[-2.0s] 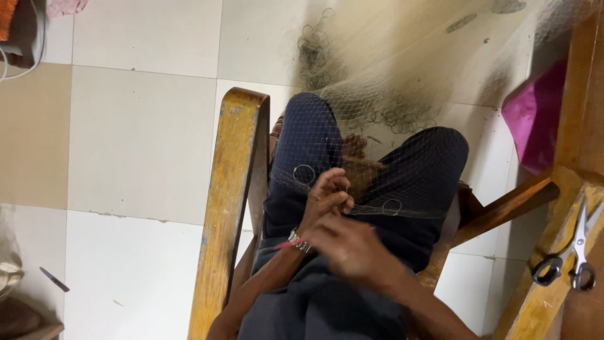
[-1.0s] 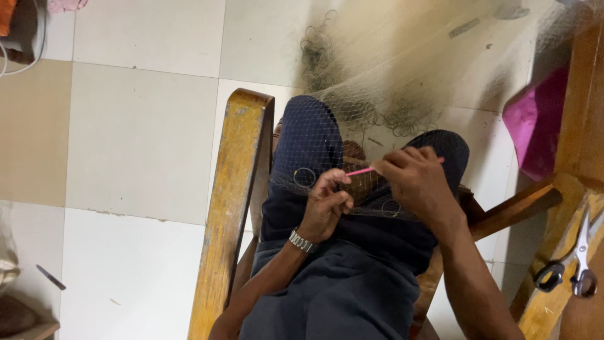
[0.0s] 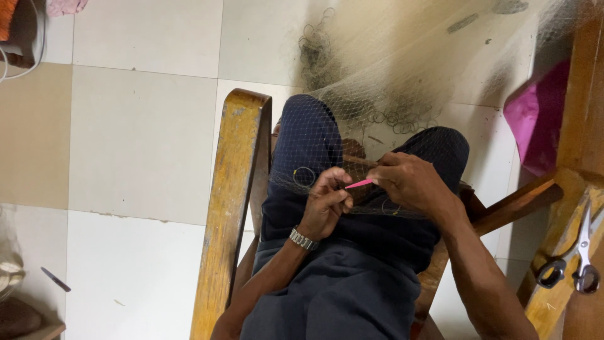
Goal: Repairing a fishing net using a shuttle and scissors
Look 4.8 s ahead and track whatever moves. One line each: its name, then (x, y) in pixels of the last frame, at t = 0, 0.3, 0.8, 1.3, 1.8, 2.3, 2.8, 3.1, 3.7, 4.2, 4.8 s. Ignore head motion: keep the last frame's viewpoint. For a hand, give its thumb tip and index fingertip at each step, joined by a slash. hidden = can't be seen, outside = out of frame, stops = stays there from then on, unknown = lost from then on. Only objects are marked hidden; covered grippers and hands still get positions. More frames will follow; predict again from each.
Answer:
pink netting shuttle: (370, 181) (366, 183) (310, 202) (238, 205) (239, 197) (234, 190) (254, 204) (375, 140) (367, 188) (333, 172) (367, 168)
left hand: (346, 192)/(343, 171) (346, 192)/(343, 170) (348, 192)/(338, 179) (346, 190)/(344, 178) (347, 186)/(347, 181) (349, 186)/(346, 182) (348, 184)/(347, 183) (348, 188)/(345, 187) (347, 189)/(347, 184) stops
right hand: (372, 178)/(372, 181) (371, 181)/(367, 179) (312, 207)/(313, 203) (245, 205)/(231, 201) (244, 196)/(231, 190) (239, 190)/(229, 185) (242, 209)/(229, 212) (382, 145)/(377, 141) (374, 191)/(371, 185) (336, 175)/(337, 173) (355, 169)/(347, 164)

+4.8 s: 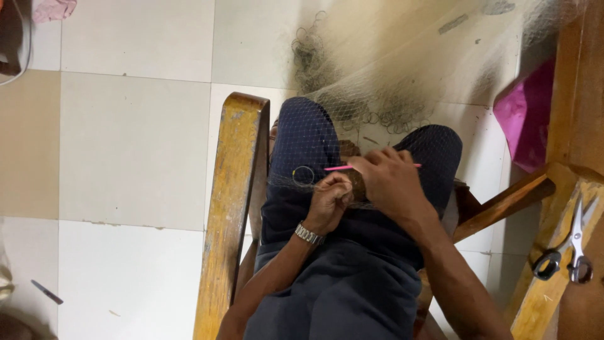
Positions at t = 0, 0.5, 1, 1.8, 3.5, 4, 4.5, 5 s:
pink netting shuttle: (368, 167) (363, 184) (267, 235) (245, 225) (371, 177) (333, 185) (317, 123) (410, 86)
left hand: (351, 187)/(349, 182) (352, 188)/(351, 182) (349, 185)/(351, 184) (323, 176)/(347, 179) (340, 180)/(341, 181) stops
right hand: (356, 168)/(348, 163) (368, 182)/(364, 182) (282, 226)/(271, 226) (254, 219)/(232, 220) (373, 176)/(372, 173) (332, 184)/(329, 177) (325, 132)/(318, 133) (409, 76)/(418, 73)

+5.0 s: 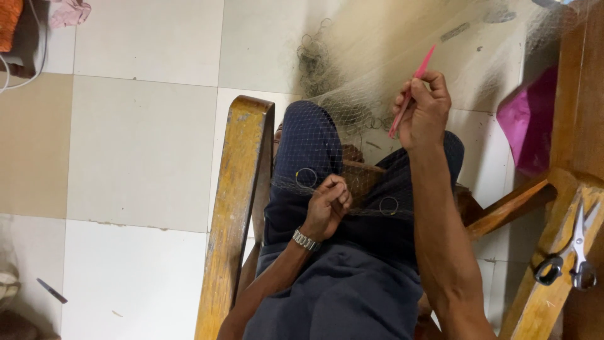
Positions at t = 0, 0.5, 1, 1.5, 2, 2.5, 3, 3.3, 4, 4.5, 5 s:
pink netting shuttle: (412, 91) (375, 165) (362, 173) (352, 171) (337, 171) (300, 182) (267, 208) (264, 211) (262, 202) (256, 203) (355, 150)
left hand: (343, 183)/(344, 185) (341, 183)/(341, 183) (342, 185)/(342, 184) (343, 184)/(343, 184) (343, 185)/(342, 183) (341, 205)/(347, 193) (340, 189)/(347, 178) (342, 189)/(346, 179) (349, 187)/(351, 180) (350, 184)/(349, 178) (348, 189)/(344, 182)
right hand: (410, 81)/(419, 78) (380, 164)/(376, 165) (365, 170)/(363, 168) (353, 171)/(353, 163) (334, 177)/(340, 178) (292, 186)/(288, 185) (258, 212)/(241, 210) (257, 213)/(239, 212) (252, 206)/(246, 208) (251, 208)/(242, 209) (340, 162)/(338, 157)

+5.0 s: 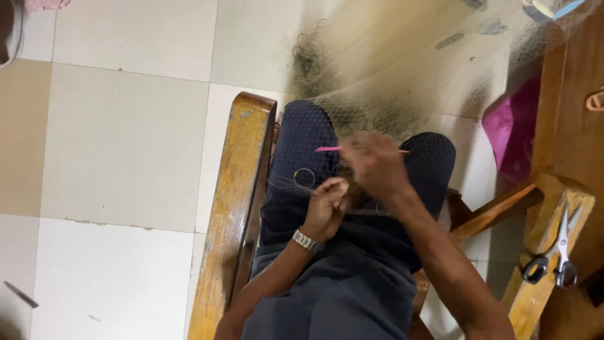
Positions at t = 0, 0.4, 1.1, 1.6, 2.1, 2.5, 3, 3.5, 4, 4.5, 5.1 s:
pink netting shuttle: (357, 149) (367, 187) (363, 185) (341, 169) (313, 147) (275, 193) (256, 227) (255, 225) (260, 217) (252, 227) (272, 234)
left hand: (347, 188)/(343, 181) (347, 185)/(347, 182) (349, 187)/(346, 183) (349, 184)/(348, 182) (346, 184)/(347, 180) (350, 191)/(348, 184) (342, 199)/(347, 189) (343, 194)/(348, 189) (350, 205)/(352, 203) (348, 202)/(349, 195) (345, 200)/(345, 197)
right hand: (341, 161)/(339, 156) (380, 193)/(373, 186) (371, 191)/(370, 185) (346, 176)/(351, 159) (319, 153)/(316, 151) (294, 190)/(285, 184) (269, 225)/(264, 228) (271, 226)/(267, 232) (272, 230)/(261, 228) (265, 233)/(254, 230) (277, 239)/(263, 231)

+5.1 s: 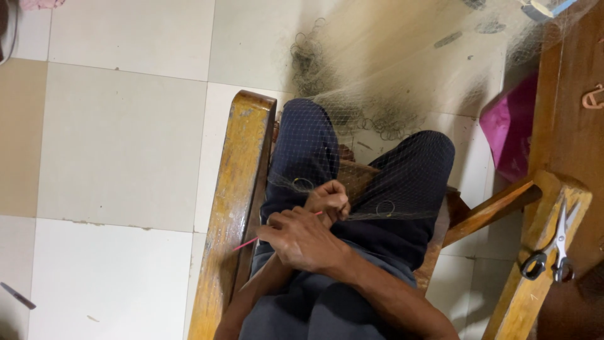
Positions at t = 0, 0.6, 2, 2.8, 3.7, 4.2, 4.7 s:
pink netting shuttle: (274, 232) (374, 185) (396, 95) (251, 221) (384, 178) (333, 180) (305, 221)
left hand: (345, 198)/(345, 196) (339, 187)/(341, 194) (338, 185)/(339, 190) (346, 193)/(343, 184) (334, 181)/(346, 188) (337, 182)/(344, 190) (334, 187)/(349, 189)
right hand: (279, 236)/(265, 229) (380, 186)/(379, 187) (398, 79)/(400, 83) (259, 229)/(254, 220) (378, 176)/(373, 177) (339, 182)/(334, 178) (297, 226)/(289, 227)

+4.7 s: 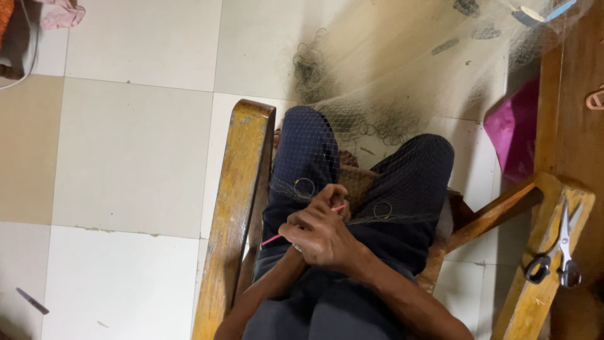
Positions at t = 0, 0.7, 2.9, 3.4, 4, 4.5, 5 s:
pink netting shuttle: (302, 225) (301, 201) (308, 171) (325, 156) (324, 135) (330, 138) (312, 146)
fine mesh fishing net: (379, 107) (388, 105) (388, 111) (387, 108) (395, 110) (392, 103) (400, 95)
black-handled scissors: (562, 245) (562, 245) (562, 245) (562, 245) (562, 245) (577, 248) (565, 254)
left hand: (333, 192)/(348, 193) (294, 194)/(295, 186) (331, 171)/(334, 164) (340, 168)/(344, 157) (335, 138)/(339, 142) (335, 144)/(337, 150) (324, 151)/(327, 156)
right hand: (294, 230)/(286, 230) (296, 210)/(286, 212) unknown

